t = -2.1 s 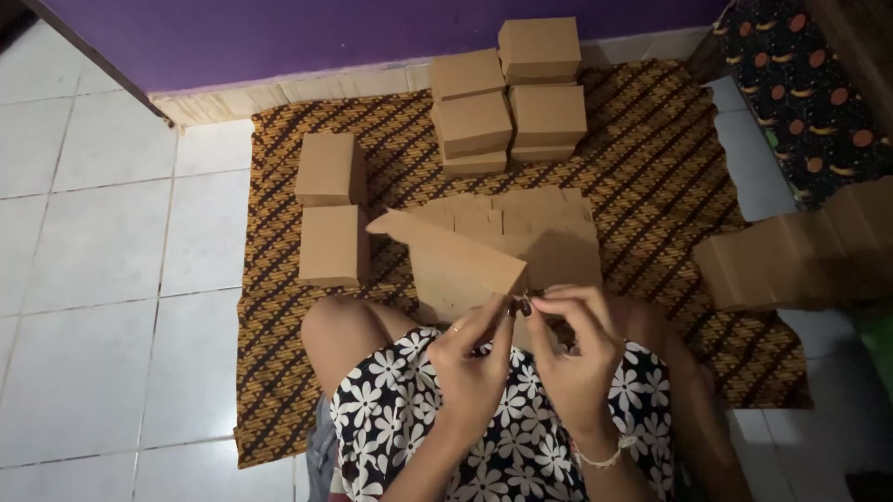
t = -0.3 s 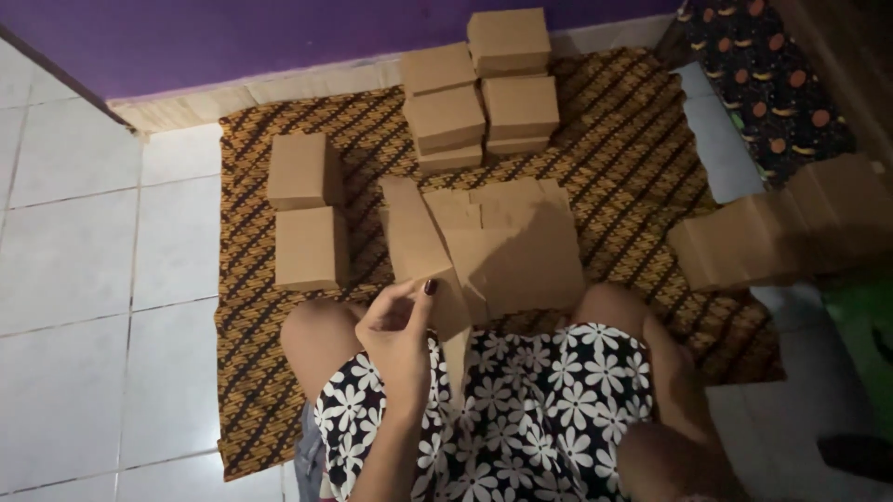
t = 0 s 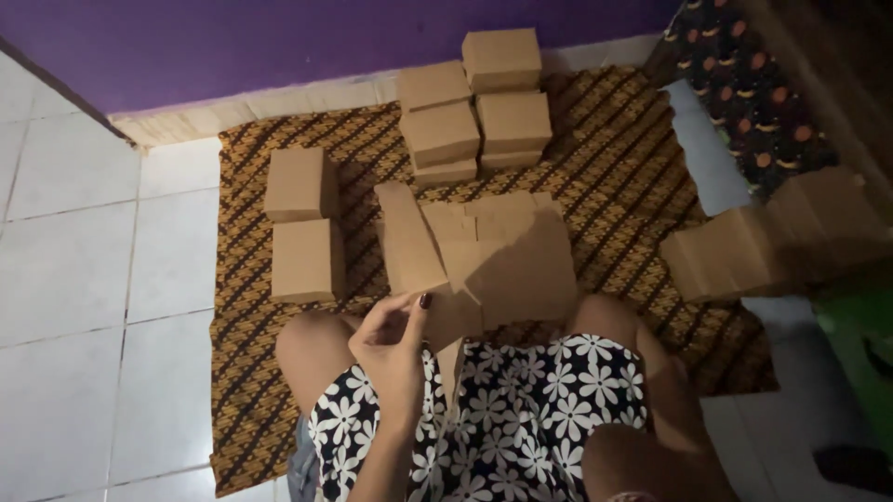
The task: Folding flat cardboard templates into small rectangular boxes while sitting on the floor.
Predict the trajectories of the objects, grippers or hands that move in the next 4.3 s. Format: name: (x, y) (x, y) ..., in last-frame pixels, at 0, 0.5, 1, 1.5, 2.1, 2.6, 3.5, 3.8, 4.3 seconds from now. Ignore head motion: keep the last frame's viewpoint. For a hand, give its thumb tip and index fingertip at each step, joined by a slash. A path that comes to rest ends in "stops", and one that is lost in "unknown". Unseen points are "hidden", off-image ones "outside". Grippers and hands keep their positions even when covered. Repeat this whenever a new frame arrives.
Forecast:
brown cardboard box template: (433, 279) (432, 271) (447, 284) (478, 307) (462, 283) (471, 285) (482, 279) (495, 286) (484, 282)
left hand: (431, 294)/(417, 290) (429, 305)/(426, 297) (454, 331)/(449, 324) (517, 410)/(519, 409) (494, 358)/(490, 319) (482, 324)/(479, 329) (506, 339)/(505, 346) (521, 351)/(523, 357) (525, 350)/(528, 355)

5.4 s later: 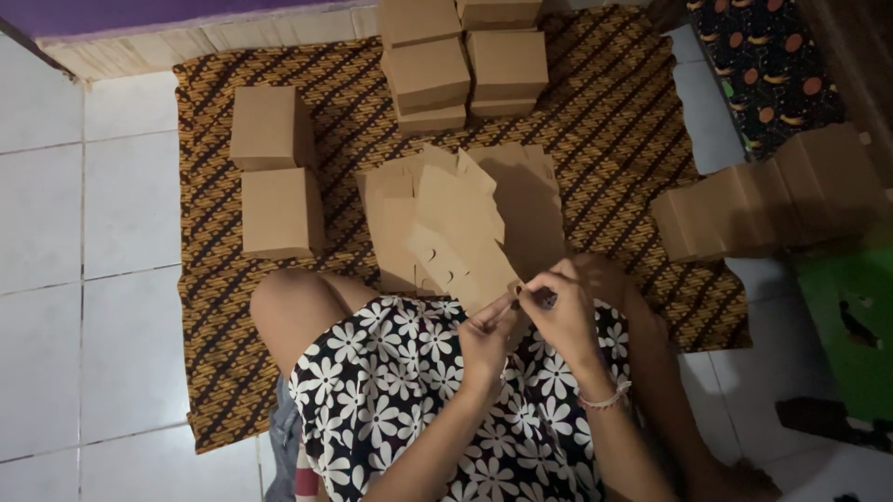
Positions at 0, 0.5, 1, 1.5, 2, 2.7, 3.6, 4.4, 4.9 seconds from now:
brown cardboard box template: (463, 240) (462, 240) (448, 251) (449, 255) (448, 260) (441, 269) (449, 268) (455, 275) (460, 279)
left hand: (516, 313)/(512, 296) (513, 310)/(504, 295) (515, 303)/(506, 286) (510, 303)/(501, 291) (512, 301)/(506, 288) (505, 284)/(507, 278) (498, 274)/(508, 260) (493, 273)/(502, 265) (492, 274)/(498, 268)
right hand: (522, 296)/(528, 292) (520, 289)/(527, 286) (520, 287)/(524, 287) (515, 295)/(514, 296) (517, 285)/(512, 289) (509, 297)/(507, 258) (517, 286)/(512, 271) stops

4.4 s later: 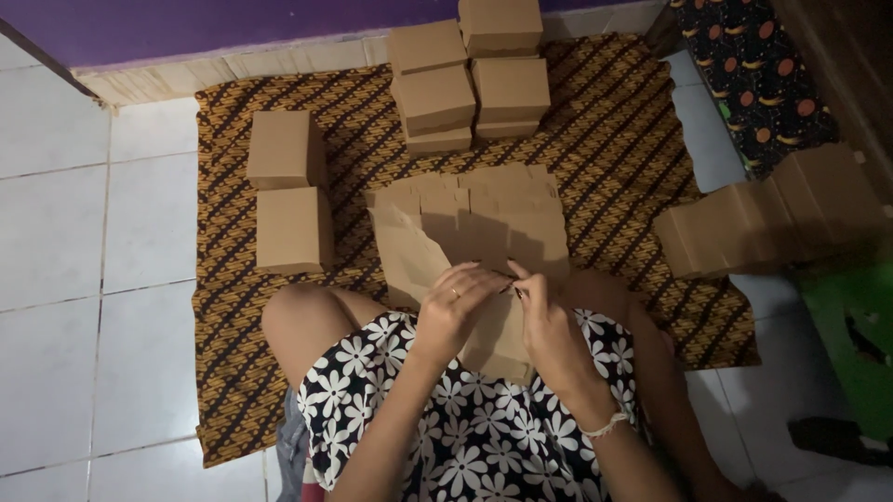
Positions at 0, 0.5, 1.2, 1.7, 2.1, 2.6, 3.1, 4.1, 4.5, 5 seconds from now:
brown cardboard box template: (460, 286) (465, 290) (463, 291) (465, 291) (470, 294) (476, 294) (490, 300) (507, 298) (509, 307) (510, 321)
left hand: (497, 284)/(506, 276) (496, 285)/(501, 279) (500, 287)/(503, 280) (502, 287)/(502, 281) (500, 290)/(504, 283) (502, 281)/(503, 278) (485, 271)/(485, 263) (502, 269)/(511, 255) (494, 267)/(508, 253) (493, 280)/(504, 267)
right hand: (522, 293)/(514, 289) (518, 300)/(512, 285) (518, 296)/(516, 282) (518, 299)/(515, 286) (516, 297)/(512, 283) (516, 290)/(511, 275) (532, 275)/(528, 255) (549, 261)/(536, 246) (539, 265)/(531, 254) (537, 272)/(527, 262)

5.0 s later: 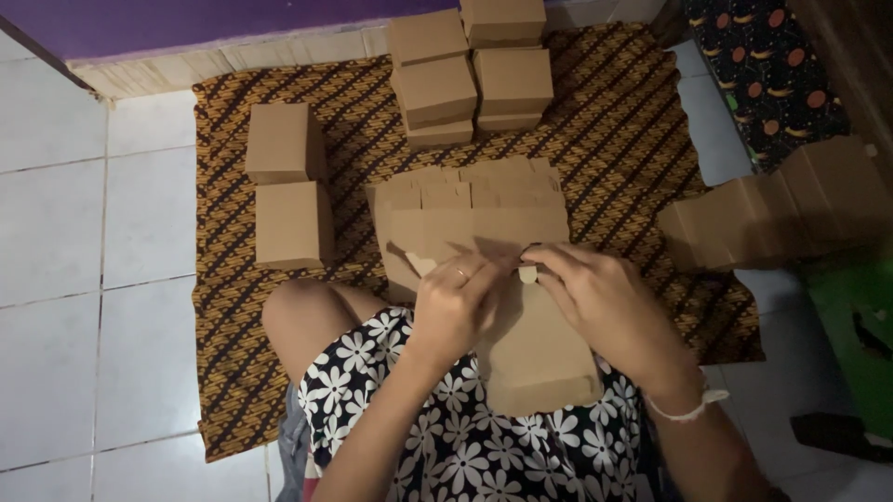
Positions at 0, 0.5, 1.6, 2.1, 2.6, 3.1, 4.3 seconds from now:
left hand: (496, 277)/(507, 263) (494, 272)/(506, 269) (494, 266)/(505, 271) (487, 274)/(503, 270) (489, 275)/(503, 263) (503, 275)/(509, 270) (517, 319)/(521, 308)
right hand: (541, 269)/(531, 258) (546, 271)/(531, 262) (536, 272)/(537, 269) (535, 265)/(531, 262) (543, 271)/(535, 243) (544, 272)/(545, 272) (586, 323)/(549, 270)

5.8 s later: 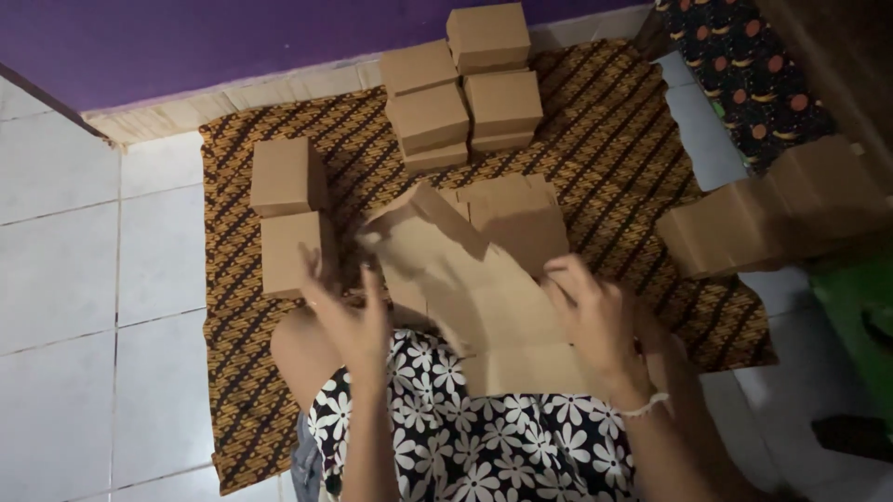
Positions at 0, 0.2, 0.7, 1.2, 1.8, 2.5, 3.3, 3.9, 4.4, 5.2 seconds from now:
brown cardboard box template: (488, 304) (494, 274) (456, 285) (438, 268) (447, 262) (444, 260) (444, 263) (444, 258) (442, 258) (435, 242)
left hand: (374, 268)/(315, 250) (461, 274)/(443, 272) (464, 279)/(471, 288) (463, 270)/(470, 265) (424, 238)/(438, 239) (482, 253)/(476, 270) (501, 239)/(475, 260) (492, 238)/(487, 271) (485, 249)/(480, 260) (472, 227)/(463, 254)
right hand: (545, 289)/(546, 268) (530, 279)/(534, 257) (509, 297)/(508, 282) (517, 259)/(518, 257) (511, 249)/(504, 246) (509, 243)/(513, 242) (506, 242)/(510, 244) (494, 243)/(499, 235) (491, 239)/(496, 241) (485, 285)/(466, 252)

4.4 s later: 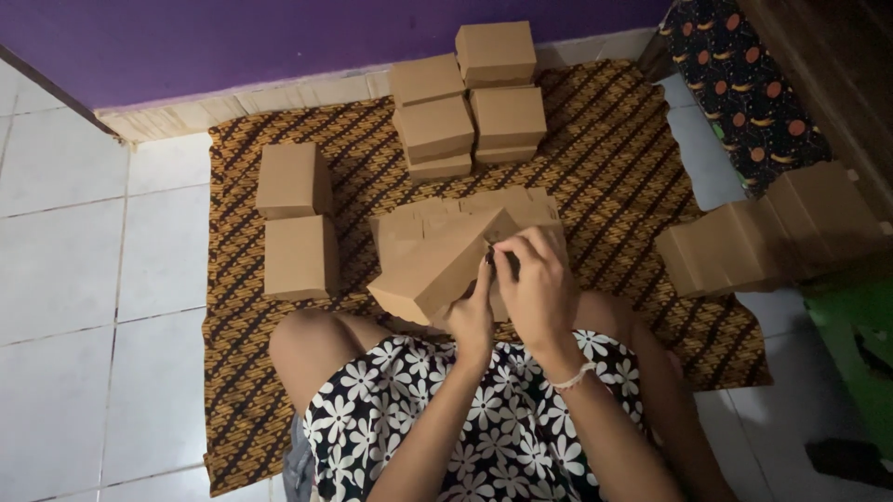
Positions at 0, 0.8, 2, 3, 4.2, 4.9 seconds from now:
brown cardboard box template: (446, 268) (440, 252) (523, 287) (505, 302) (507, 294) (499, 285)
left hand: (490, 260)/(485, 271) (478, 238)/(467, 264) (515, 348)/(507, 360) (514, 298)/(521, 309) (513, 275)/(518, 283) (511, 287)/(513, 281)
right hand: (497, 251)/(501, 253) (489, 297)/(471, 263) (597, 237)/(584, 243) (526, 252)/(522, 241) (519, 257)/(524, 259) (519, 259)/(524, 259)

